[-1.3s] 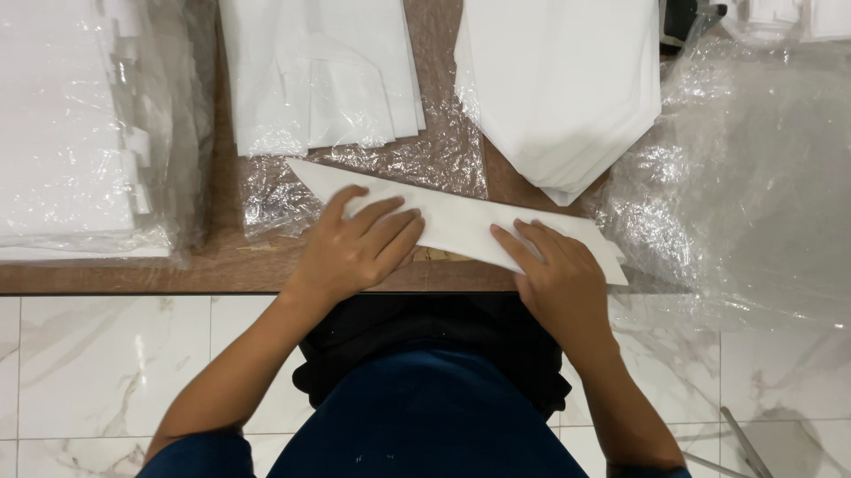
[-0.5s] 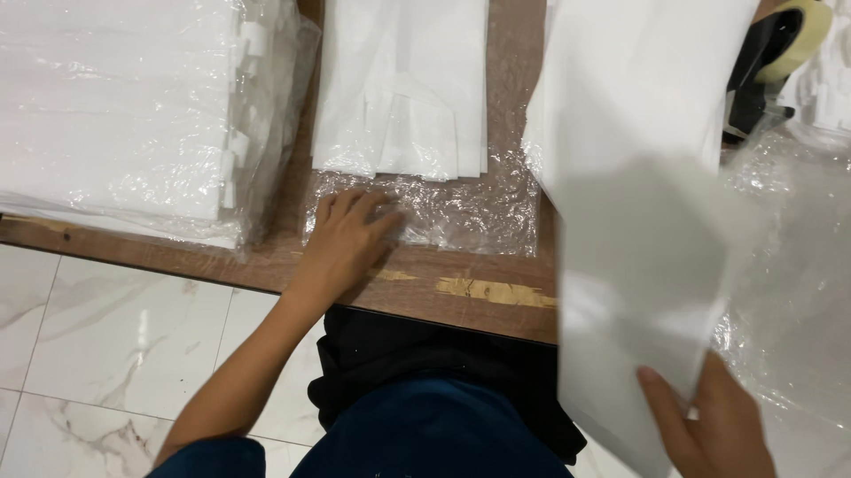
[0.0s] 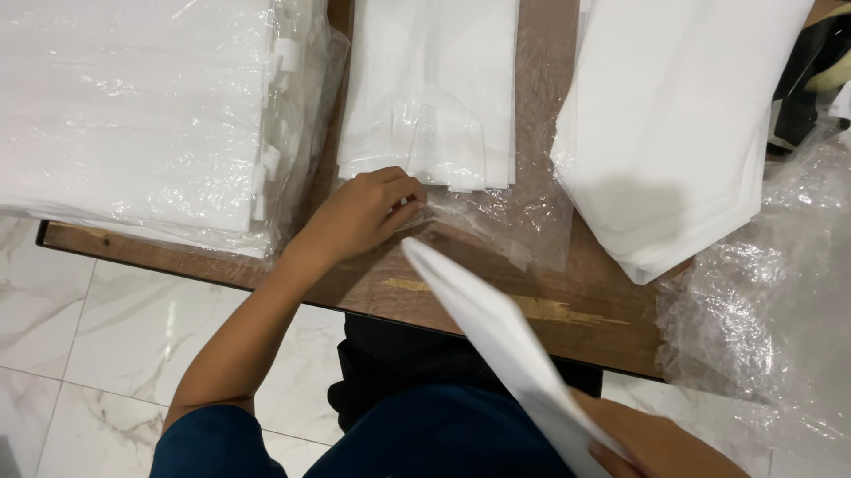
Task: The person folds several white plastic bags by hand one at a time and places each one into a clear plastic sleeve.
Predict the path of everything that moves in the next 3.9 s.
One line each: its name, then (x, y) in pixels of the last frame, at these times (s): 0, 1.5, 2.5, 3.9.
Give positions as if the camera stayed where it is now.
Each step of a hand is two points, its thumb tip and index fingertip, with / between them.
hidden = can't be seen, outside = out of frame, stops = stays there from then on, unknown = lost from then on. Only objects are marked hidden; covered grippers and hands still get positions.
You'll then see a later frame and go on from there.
white plastic bag: (519, 365) (395, 331) (372, 332) (482, 271)
clear plastic sleeve: (452, 113) (462, 110) (451, 110) (448, 95)
left hand: (418, 205)/(418, 207) (415, 237)/(423, 225) (379, 183)/(379, 179) (403, 219)/(407, 211)
right hand: (582, 440)/(543, 385) (421, 319)/(421, 303) (411, 341)/(415, 332) (500, 323)/(483, 295)

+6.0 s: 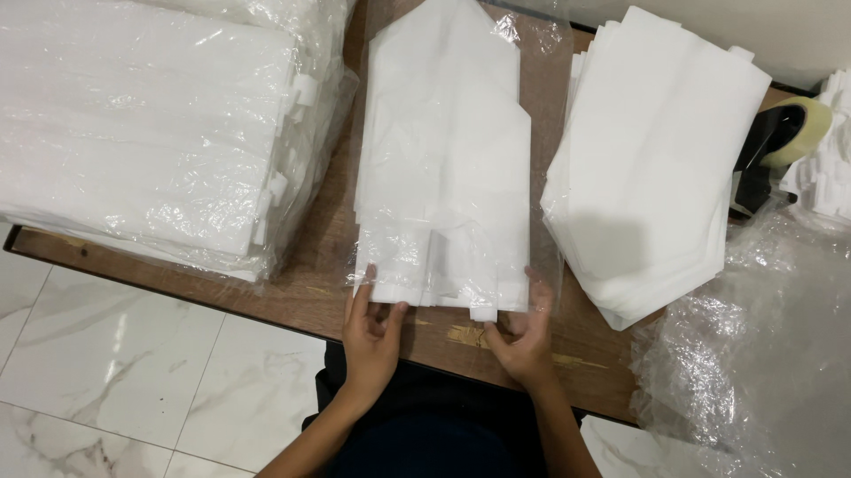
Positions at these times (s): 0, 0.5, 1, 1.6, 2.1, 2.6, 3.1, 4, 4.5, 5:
white plastic bag: (449, 179) (442, 150) (447, 134) (447, 124) stops
white plastic bag: (652, 162) (652, 162) (652, 162) (652, 162) (652, 162) (652, 162) (652, 162) (652, 162) (660, 185) (669, 321)
left hand: (402, 305)/(374, 266) (403, 290)/(356, 245) (370, 251)/(369, 243) (444, 286)/(445, 249) (460, 284)/(442, 239) (454, 279)/(430, 229) (446, 274)/(423, 232) (433, 283)/(419, 236) (590, 356)/(606, 296) (646, 418)/(693, 415)
right hand: (485, 322)/(527, 271) (478, 312)/(482, 287) (480, 309)/(479, 270) (466, 307)/(480, 264) (472, 278)/(492, 227) (466, 270)/(490, 226) (466, 269)/(496, 235) (591, 300)/(592, 272) (651, 339)/(642, 319) (669, 451)/(668, 469)

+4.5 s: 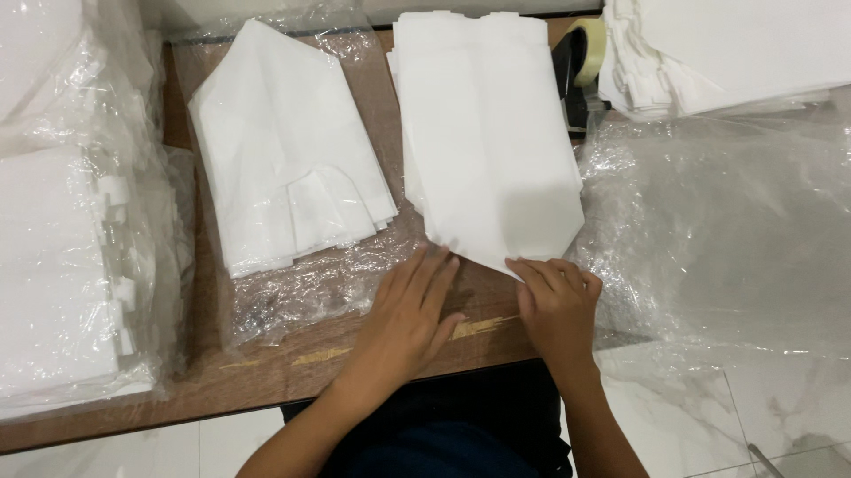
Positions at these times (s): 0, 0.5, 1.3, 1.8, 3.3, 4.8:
white plastic bag: (487, 139) (513, 258) (454, 279) (465, 267) (430, 300) (435, 295)
left hand: (464, 318)/(455, 261) (505, 355)/(526, 337) (304, 336)/(328, 357) (276, 323)/(264, 321) (398, 318)/(390, 277) unknown
right hand: (528, 276)/(510, 263) (538, 373)/(546, 389) (525, 311)/(496, 285) (500, 328)/(510, 320) (518, 286)/(542, 245) (464, 290)/(485, 245)

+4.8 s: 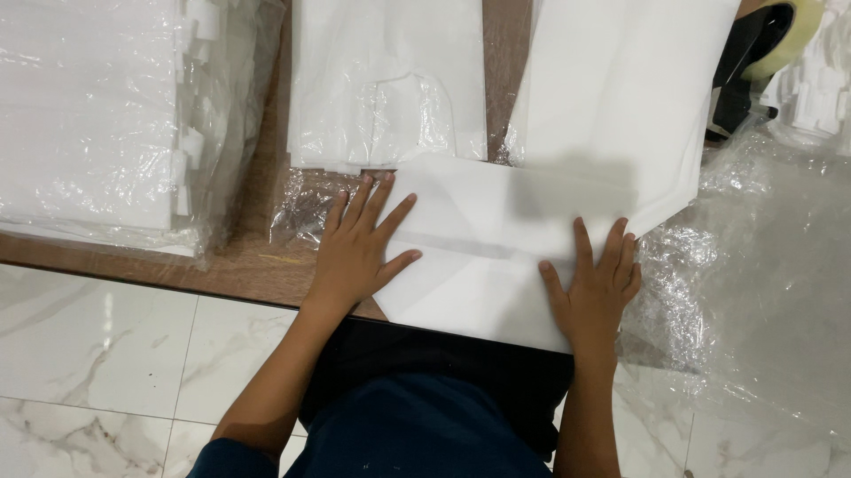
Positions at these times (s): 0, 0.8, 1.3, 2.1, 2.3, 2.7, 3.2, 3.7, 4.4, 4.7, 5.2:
white plastic bag: (492, 252) (489, 253) (490, 269) (476, 256) (505, 270) (498, 269) (465, 267) (479, 262) (476, 267) (476, 274) (495, 254)
right hand: (540, 261)/(578, 222) (541, 351)/(536, 302) (550, 347)/(537, 327) (578, 351)/(552, 330) (671, 326)/(668, 313) (690, 203)/(679, 193) (507, 295)/(540, 244) (481, 287)/(484, 236) (529, 376)/(547, 286) (555, 367)/(547, 307) (601, 312)/(603, 308)

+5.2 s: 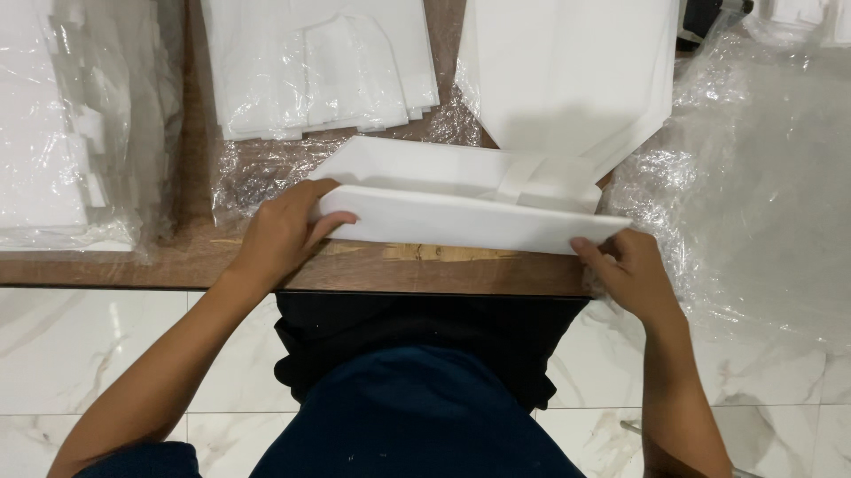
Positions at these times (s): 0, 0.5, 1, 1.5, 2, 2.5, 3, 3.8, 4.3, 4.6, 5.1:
white plastic bag: (459, 206) (446, 190) (450, 188) (429, 189) (444, 212) (552, 174) (354, 388) (317, 344) (420, 286) (375, 258) (331, 159)
clear plastic sleeve: (335, 82) (335, 82) (335, 82) (335, 82) (335, 82) (335, 82) (324, 38) (320, 26) (321, 31) (328, 33) (340, 28)
left hand: (353, 220)/(339, 188) (410, 212)/(422, 182) (432, 217)/(449, 177) (372, 210)/(387, 165) (404, 188)/(398, 165) (337, 204)/(325, 160) (321, 161)/(329, 151) (276, 139)/(292, 145) (265, 124)/(260, 108) (309, 153)/(293, 154) (320, 293)/(271, 238)
right hand: (578, 251)/(580, 246) (558, 205)/(602, 186) (499, 201)/(490, 163) (493, 206)/(494, 160) (481, 212)/(481, 164) (601, 242)/(623, 210) (449, 369)/(463, 354) (371, 308)/(384, 290) (463, 328)/(463, 296) (391, 251)/(402, 208) (435, 193)/(414, 126)

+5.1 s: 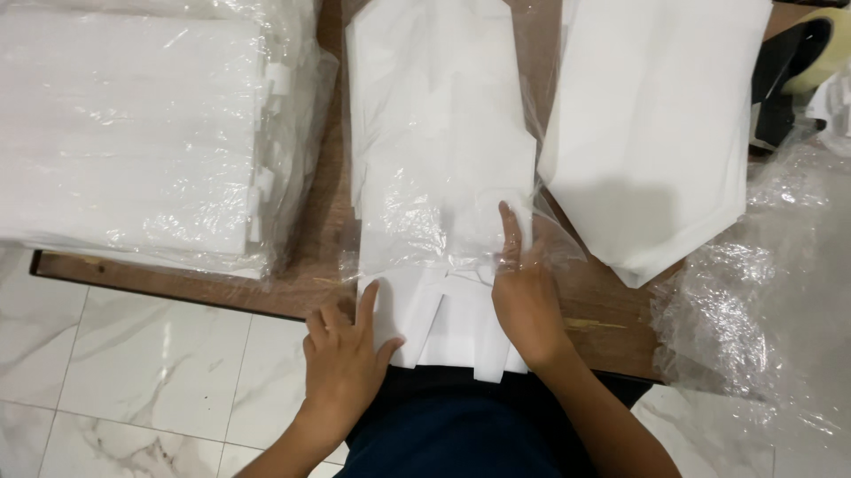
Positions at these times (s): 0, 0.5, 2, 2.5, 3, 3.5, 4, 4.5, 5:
white plastic bag: (445, 226) (433, 192) (428, 100) (437, 92) (437, 81) (460, 92) stops
white plastic bag: (654, 119) (654, 119) (654, 119) (654, 119) (654, 119) (654, 119) (665, 209) (752, 291) (519, 269)
left hand: (402, 338)/(371, 283) (400, 306)/(398, 282) (418, 294)/(416, 299) (423, 298)/(439, 269) (425, 263)/(424, 223) (492, 350)/(483, 280) (617, 326)/(658, 298) (602, 330)/(635, 318) (433, 269)/(395, 235)
right hand: (520, 262)/(508, 204) (465, 370)/(467, 282) (452, 267)/(443, 219) (452, 265)/(449, 229) (458, 252)/(456, 210) (607, 274)/(616, 232) (708, 349)/(693, 328) outside (769, 338)/outside

